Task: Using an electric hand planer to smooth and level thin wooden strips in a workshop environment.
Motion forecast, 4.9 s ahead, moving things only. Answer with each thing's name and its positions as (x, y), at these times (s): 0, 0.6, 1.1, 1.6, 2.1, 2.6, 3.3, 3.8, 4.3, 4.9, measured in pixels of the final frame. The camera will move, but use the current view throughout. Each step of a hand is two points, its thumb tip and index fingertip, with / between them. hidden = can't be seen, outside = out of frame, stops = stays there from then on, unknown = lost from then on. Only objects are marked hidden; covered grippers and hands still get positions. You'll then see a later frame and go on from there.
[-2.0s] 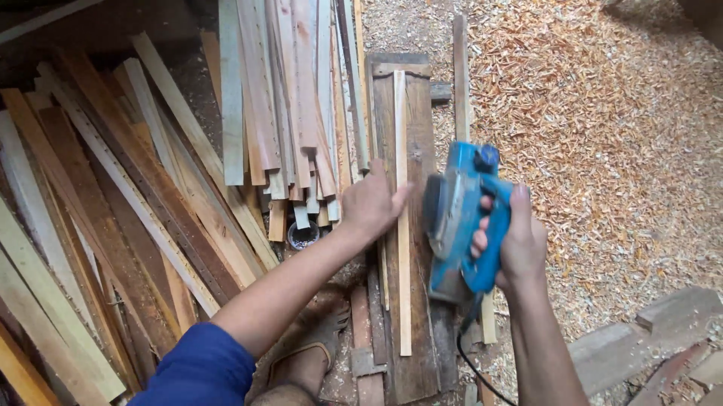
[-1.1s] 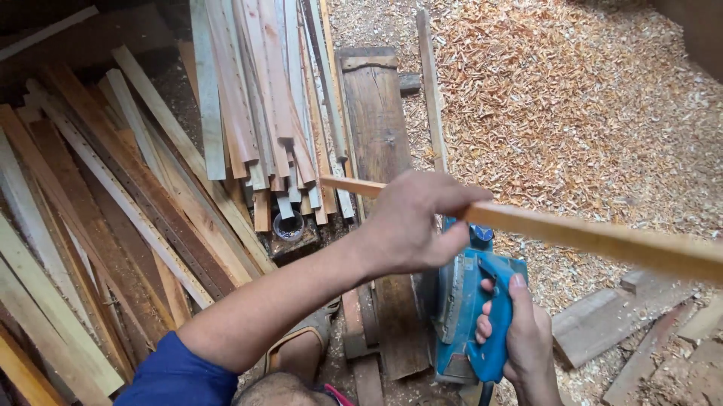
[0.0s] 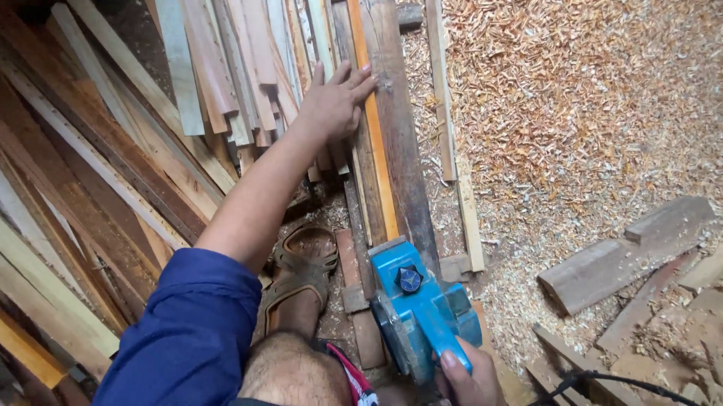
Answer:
blue electric hand planer: (424, 314) (423, 312) (397, 249) (412, 289) (389, 232) (373, 84) (394, 257) (356, 58) (382, 144) outside
thin orange and pale wooden strip: (374, 126) (372, 123) (368, 116) (369, 117) (366, 115) (374, 150) (365, 113) (363, 135) stops
left hand: (362, 105)/(376, 74) (353, 99)/(376, 72) (357, 87)/(370, 74) (367, 74)/(370, 72) (360, 71)/(367, 77) (280, 29)/outside (338, 89)/(365, 63) (254, 40)/outside (246, 67)/(257, 13) (264, 86)/(271, 49)
right hand: (448, 356)/(435, 361) (445, 359)/(435, 352) (414, 266)/(400, 282) (431, 327)/(416, 327) (407, 241)/(394, 262) (389, 23)/(369, 69) (413, 278)/(401, 292) outside/(357, 36) (400, 101)/(380, 136) outside

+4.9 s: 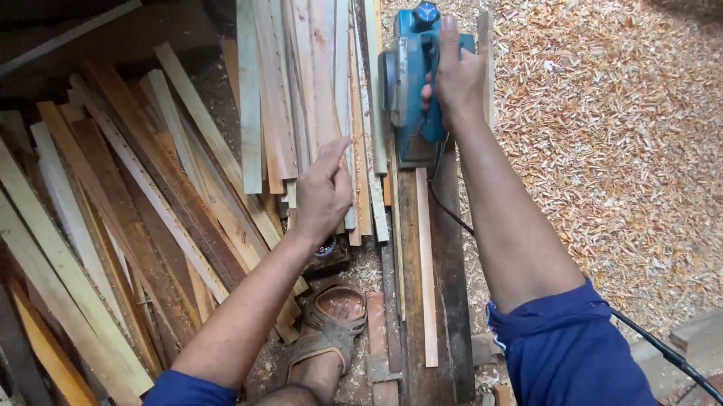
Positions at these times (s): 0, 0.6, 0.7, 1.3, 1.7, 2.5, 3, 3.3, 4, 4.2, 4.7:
blue electric hand planer: (420, 86) (515, 281) (524, 295) (527, 297) (527, 297) (527, 297) (527, 297) (527, 297) (527, 297) (527, 297) (525, 315)
thin orange and pale wooden strip: (425, 220) (421, 231) (423, 234) (411, 232) (341, 117) (339, 32) (339, 32) (339, 32) hidden hidden hidden
thin tan and pale yellow wooden strip: (225, 161) (225, 161) (225, 161) (225, 161) (225, 161) (222, 181) (236, 198) (378, 207) (444, 229) (443, 218) (442, 214)
left hand: (337, 169)/(349, 138) (428, 238)/(409, 242) (423, 239)/(418, 250) (413, 274)/(409, 258) (325, 220)/(319, 184) (249, 212)/(244, 212) (265, 243)/(260, 229) (384, 272)/(388, 257) (460, 232)/(450, 189) (457, 223)/(449, 185) (456, 210)/(447, 175)
right hand: (448, 20)/(428, 67) (613, 272)/(567, 271) (627, 296)/(579, 290) (565, 355)/(585, 337) (320, 235)/(324, 200) (299, 256)/(302, 237) (277, 328)/(291, 280) (388, 363)/(405, 326) (463, 368)/(458, 347) (609, 333)/(588, 332) (590, 315)/(555, 315)

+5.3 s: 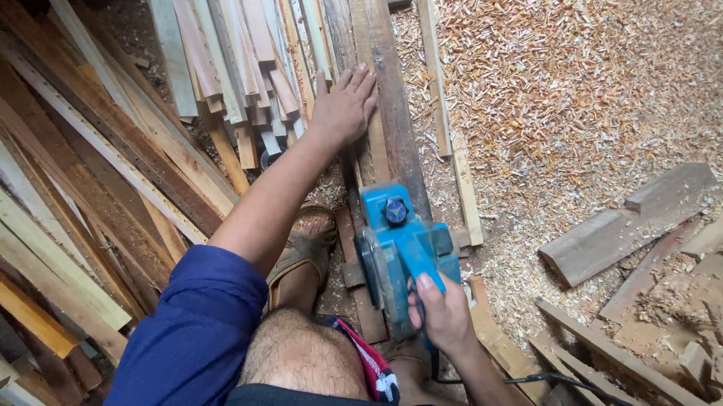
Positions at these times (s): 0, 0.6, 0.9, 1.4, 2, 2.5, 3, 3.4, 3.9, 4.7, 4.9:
blue electric hand planer: (407, 262) (412, 272) (405, 273) (368, 114) outside (463, 144) (474, 224) (464, 232) (385, 168) (374, 31) (379, 110)
thin tan and pale yellow wooden strip: (374, 122) (377, 127) (377, 125) (366, 116) (366, 116) (369, 111) (415, 182) (379, 142) (369, 116) stops
left hand: (374, 99)/(370, 71) (368, 90)/(371, 76) (371, 85)/(374, 72) (278, 16)/(287, 7) (292, 71)/(297, 62) (373, 95)/(358, 79) (415, 182)/(427, 180) (372, 150)/(403, 140) (325, 52)/(344, 11) (275, 47)/outside (275, 51)/outside
right hand: (424, 279)/(409, 292) (429, 287)/(408, 297) (422, 291)/(407, 303) (380, 68)/(369, 107) outside (500, 77)/(469, 108) (521, 184)/(487, 207) (498, 215)/(468, 229) (392, 137)/(383, 172) outside (386, 56)/(375, 96)

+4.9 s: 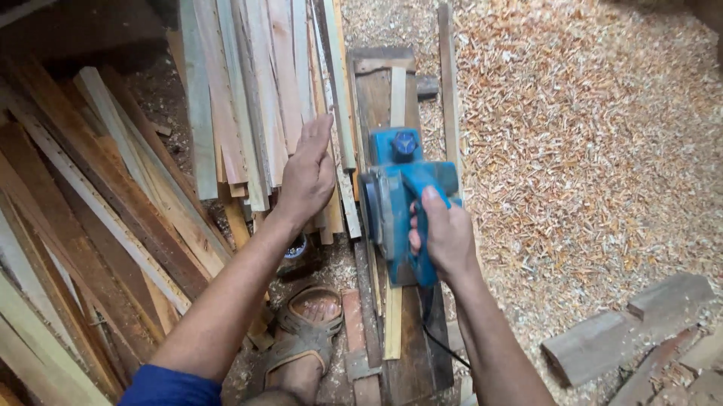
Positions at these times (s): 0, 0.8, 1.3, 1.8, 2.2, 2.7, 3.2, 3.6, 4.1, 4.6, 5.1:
blue electric hand planer: (407, 206) (467, 164) (495, 271) (436, 392) (425, 350) (400, 188) (402, 94) (483, 256) (487, 270) (516, 319) (463, 346)
thin tan and pale yellow wooden strip: (395, 212) (392, 219) (397, 235) (401, 202) (397, 199) (399, 208) (399, 208) (399, 224) (386, 239) (435, 271) (418, 220)
left hand: (318, 157)/(329, 116) (415, 223)/(381, 204) (406, 237)/(387, 229) (401, 149)/(398, 121) (399, 147)/(396, 119) (310, 94)/(313, 70) (331, 171)/(333, 154) (404, 213)/(386, 215) (406, 200)/(385, 188) (430, 257)/(438, 256) (414, 220)/(425, 191)
right hand: (430, 186)/(413, 214) (513, 111)/(483, 138) (541, 243)/(508, 257) outside (449, 401)/(432, 404) (421, 169)/(410, 197) (428, 31)/(413, 75) (566, 219)/(523, 228) (575, 252)/(531, 256) (581, 288)/(536, 300) (495, 379)/(468, 370)

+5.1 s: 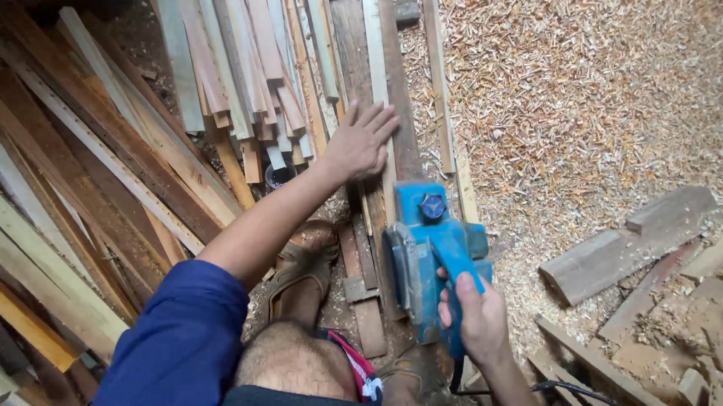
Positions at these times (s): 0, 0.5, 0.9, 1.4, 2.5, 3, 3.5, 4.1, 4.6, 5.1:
blue electric hand planer: (437, 259) (423, 290) (406, 224) (403, 256) (470, 183) (477, 180) stops
thin tan and pale yellow wooden strip: (384, 135) (384, 144) (380, 143) (378, 140) (377, 160) (340, 157) outside (136, 8) hidden hidden
thin reddish-brown wooden strip: (119, 124) (119, 124) (119, 124) (119, 124) (119, 124) (119, 124) (119, 124) (116, 163) (221, 99) (385, 163)
left hand: (387, 145)/(396, 116) (377, 136)/(390, 107) (383, 118)/(387, 112) (374, 102)/(388, 104) (384, 174)/(373, 185) (350, 188)/(347, 167) (186, 47)/(178, 26) (131, 181)/(113, 186) (241, 165)/(203, 129) (393, 182)/(374, 174)
right hand: (462, 278)/(440, 277) (443, 318)/(427, 324) (424, 223)/(406, 230) (418, 273)/(406, 287) (551, 152)/(510, 159) (379, 229)/(409, 192) (215, 96)/(211, 64) (186, 215)/(186, 201) (258, 251)/(248, 228) (382, 266)/(395, 244)

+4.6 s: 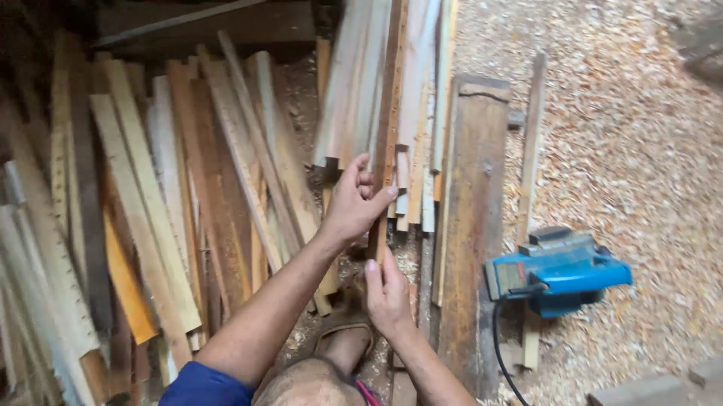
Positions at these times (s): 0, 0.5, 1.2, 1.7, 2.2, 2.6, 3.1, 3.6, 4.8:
blue electric hand planer: (556, 273) (556, 273) (556, 273) (561, 268) (490, 372) (489, 316) (481, 388) (488, 260) (566, 404)
thin reddish-brown wooden strip: (387, 141) (487, 232) (488, 224) (492, 215) (497, 210) (500, 207) (504, 214) (510, 217) (509, 275)
left hand: (390, 194)/(365, 157) (494, 252)/(476, 240) (499, 242)/(482, 221) (502, 219)/(501, 191) (505, 193)/(506, 166) (503, 185)/(508, 170) (508, 185)/(512, 170) (480, 128)/(482, 134) (485, 268)/(515, 274)
right hand: (373, 267)/(368, 245) (463, 326)/(477, 311) (501, 314)/(496, 309) (657, 262)/(612, 259) outside (524, 329)/(498, 331) outside (528, 250)/(503, 267) outside/(593, 403)

